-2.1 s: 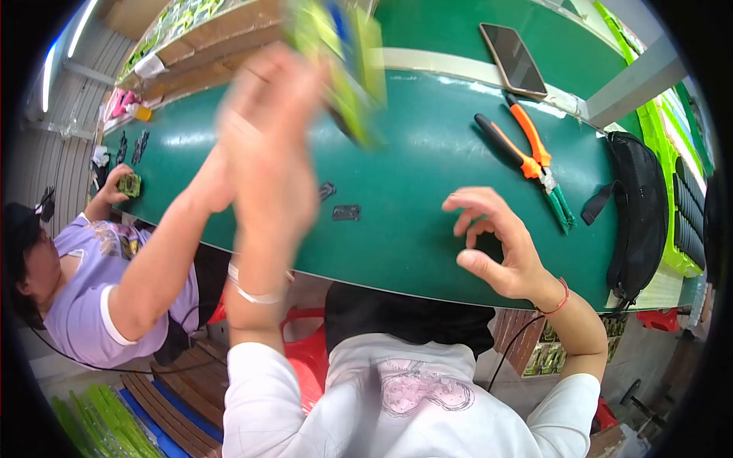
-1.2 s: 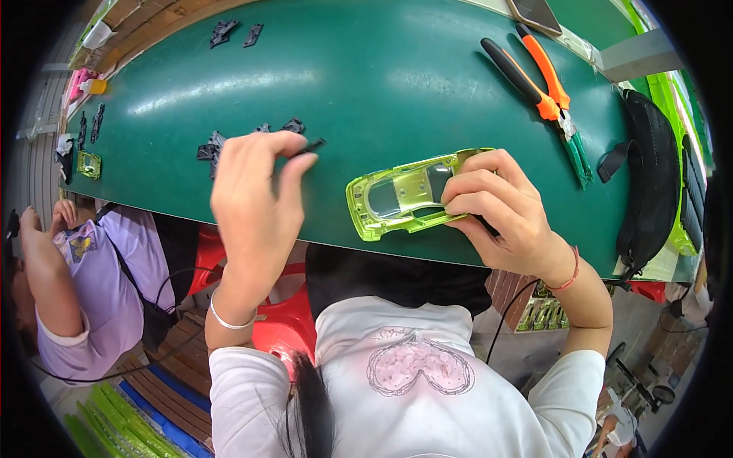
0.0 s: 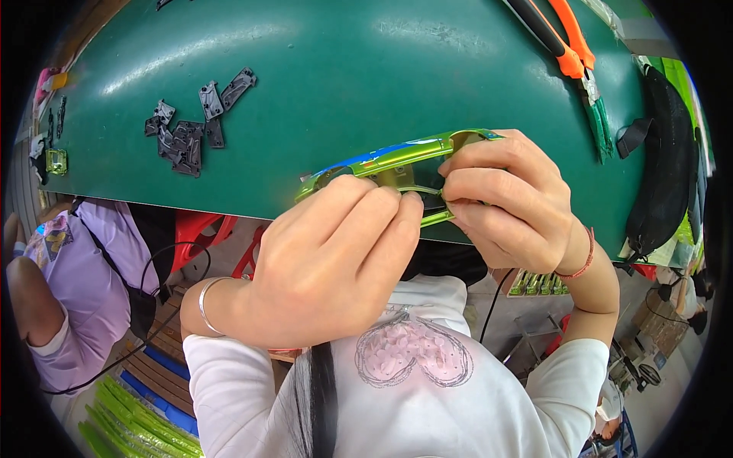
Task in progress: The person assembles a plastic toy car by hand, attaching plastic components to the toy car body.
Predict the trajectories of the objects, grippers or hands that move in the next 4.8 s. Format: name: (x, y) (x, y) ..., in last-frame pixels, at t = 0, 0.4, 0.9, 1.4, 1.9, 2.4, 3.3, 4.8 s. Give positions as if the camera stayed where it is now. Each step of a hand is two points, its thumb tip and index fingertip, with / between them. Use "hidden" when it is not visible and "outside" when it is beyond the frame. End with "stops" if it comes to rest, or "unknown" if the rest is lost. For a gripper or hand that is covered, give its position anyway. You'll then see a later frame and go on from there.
lime green toy car body: (407, 163) (405, 163) (409, 150) (424, 127) (447, 192) (452, 178) (417, 165) (446, 176)
small black plastic door panel: (429, 210) (434, 207) (430, 198) (428, 169) hidden hidden hidden hidden
small black plastic door panel: outside outside outside outside outside outside outside (454, 147)
left hand: (373, 234)/(404, 198) (378, 249)/(412, 204) (408, 214)/(412, 189) (396, 181)/(398, 153) (454, 173)/(426, 175) (421, 55)/(443, 105) outside (404, 158)/(424, 150)
right hand: (456, 205)/(467, 205) (463, 224)/(466, 190) (444, 204)/(448, 185) (460, 185)/(453, 159) (478, 193)/(470, 182) (529, 145)/(484, 177) (469, 149)/(462, 105) (477, 138)/(463, 131)

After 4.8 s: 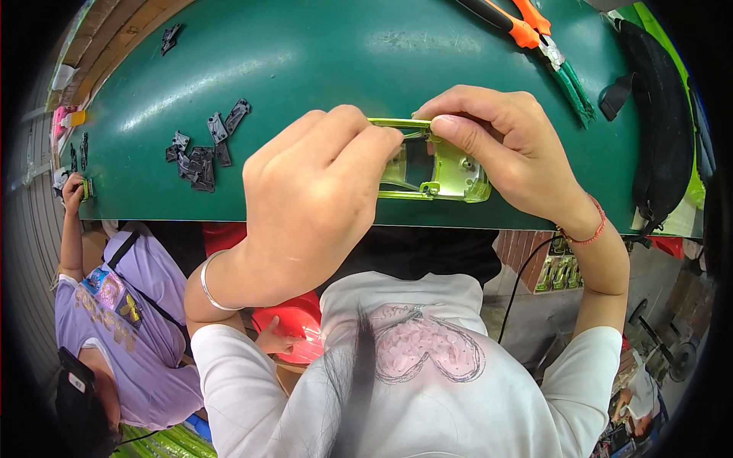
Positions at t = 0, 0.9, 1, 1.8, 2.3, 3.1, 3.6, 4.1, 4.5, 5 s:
lime green toy car body: (415, 163) (414, 161) (414, 162) (432, 169) (432, 158) (433, 153) (418, 151) (410, 156) (431, 165) (422, 171)
small black plastic door panel: (412, 134) (409, 133) (408, 134) (427, 140) (419, 134) (432, 130) (414, 125) (406, 130) (430, 140) (435, 145)
left hand: (375, 152)/(386, 141) (375, 142)/(380, 137) (374, 142)/(380, 137) (403, 144)/(403, 141) (400, 122)/(398, 119) (390, 108)/(395, 94) (389, 130)/(386, 119) (377, 135)/(377, 127) (393, 128)/(400, 111) (397, 131)/(424, 106)
right hand: (438, 123)/(428, 121) (436, 118)/(432, 122) (437, 118)/(435, 122) (453, 149)/(459, 138) (451, 138)/(464, 126) (450, 135)/(470, 128) (444, 134)/(459, 125) (439, 139)/(451, 127) (451, 139)/(469, 130) (455, 151)/(468, 145)

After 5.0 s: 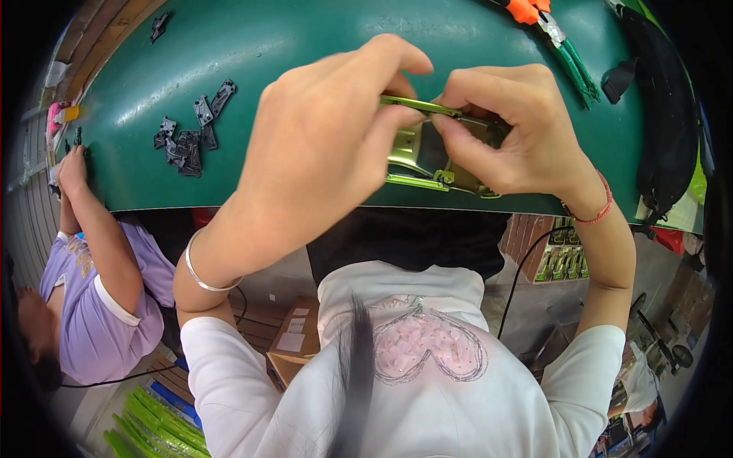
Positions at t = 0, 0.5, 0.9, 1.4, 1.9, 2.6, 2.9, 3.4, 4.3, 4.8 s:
lime green toy car body: (415, 147) (404, 149) (427, 244) (581, 101) (550, 100) (393, 144) hidden hidden hidden hidden
lime green toy car body: hidden hidden hidden hidden hidden hidden hidden hidden (274, 48) (381, 99)
small black plastic door panel: (426, 113) (412, 97) (445, 139) (452, 114) (440, 114) hidden hidden hidden hidden hidden
left hand: (387, 105)/(415, 77) (354, 114)/(383, 67) (397, 138)/(393, 117) (406, 74)/(418, 126) (422, 91)/(410, 121) (325, 217)/(299, 195) unknown
right hand: (450, 125)/(463, 118) (427, 112)/(452, 110) (430, 157)/(451, 155) (469, 121)/(464, 183) (451, 114)/(439, 152) (441, 62)/(354, 52) (426, 46)/(379, 58) (414, 57)/(380, 75) (373, 102)/(363, 8) (435, 120)/(421, 88)

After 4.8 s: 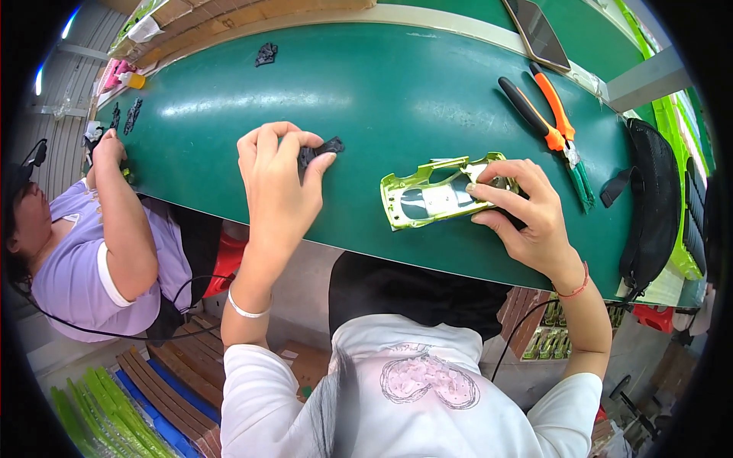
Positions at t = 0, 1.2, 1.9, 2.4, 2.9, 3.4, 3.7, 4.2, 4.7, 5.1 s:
lime green toy car body: (447, 192) (447, 214) (445, 218) (445, 213) (449, 211) (455, 209) (452, 229) (463, 221) (456, 192) (458, 195)
small black plastic door panel: (328, 148) (456, 238) (462, 241) (458, 241) (454, 240) hidden hidden hidden (459, 223) hidden
left hand: (322, 157)/(314, 146) (417, 245)/(442, 231) (428, 263)/(448, 239) (438, 262)/(448, 239) (434, 252)/(440, 232) (438, 245)/(444, 228) (459, 191)/(451, 221) (420, 137)/(453, 178) (433, 225)/(443, 217) (443, 229)/(450, 219)
right hand: (478, 215)/(478, 192) (486, 262)/(489, 246) (480, 261)/(483, 242) (475, 258)/(470, 237) (468, 259)/(469, 243) (465, 249)/(468, 232) (482, 223)/(478, 232) (507, 197)/(487, 220) (471, 239)/(479, 226) (463, 238)/(465, 226)

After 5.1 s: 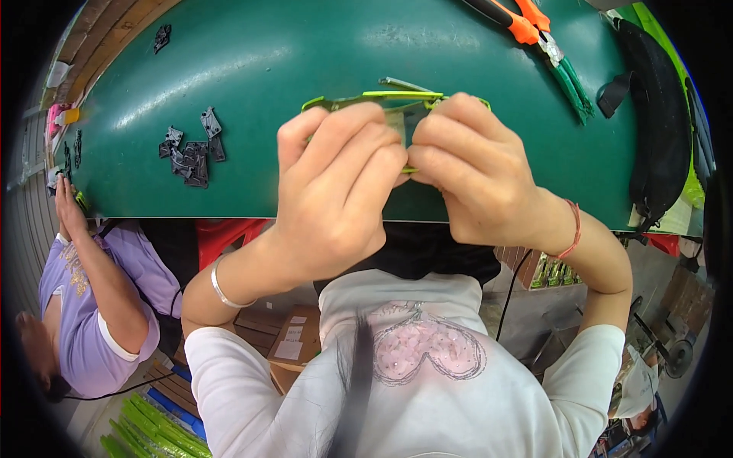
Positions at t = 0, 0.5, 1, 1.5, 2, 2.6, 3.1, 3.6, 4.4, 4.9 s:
lime green toy car body: (401, 119) (400, 118) (400, 149) (427, 111) (420, 94) (424, 82) (412, 124) (400, 126) (391, 164) (392, 165)
left hand: (390, 168)/(393, 152) (394, 165)/(391, 147) (401, 49)/(408, 53) (406, 143)/(417, 84) (403, 152)/(412, 131) (389, 133)/(393, 119) (399, 130)/(380, 43) (389, 131)/(368, 67) (330, 119)/(340, 106) (325, 117)/(339, 104)
right hand: (423, 173)/(418, 158) (423, 169)/(419, 149) (453, 110)/(431, 152) (443, 149)/(448, 135) (431, 151)/(433, 133) (431, 130)/(429, 114) (438, 95)/(409, 129) (422, 109)/(399, 141) (416, 94)/(378, 137) (418, 96)/(381, 138)

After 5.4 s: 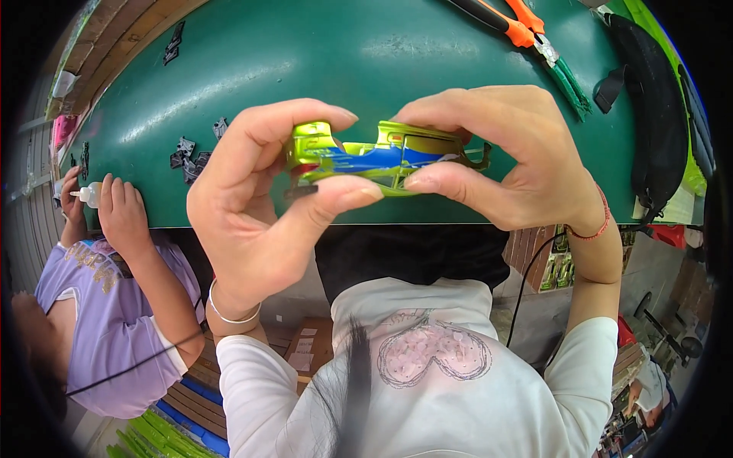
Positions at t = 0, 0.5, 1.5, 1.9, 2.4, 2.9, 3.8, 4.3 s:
lime green toy car body: (387, 156) (365, 135) (364, 128) (373, 101) (377, 120) (409, 153) (393, 174) (387, 114)
left hand: (374, 187)/(321, 105) (362, 163)/(304, 90) (331, 138)/(307, 76) (375, 174)/(367, 161) (397, 186)/(390, 180) (359, 157)/(368, 155) (323, 191)/(332, 187) (158, 63)/(157, 56)
right hand: (415, 194)/(398, 120) (435, 123)/(405, 67) (420, 155)/(404, 144) (398, 167)/(405, 151) (412, 189)/(410, 173) (448, 82)/(432, 129) (445, 96)/(423, 147) (423, 182)/(419, 173)

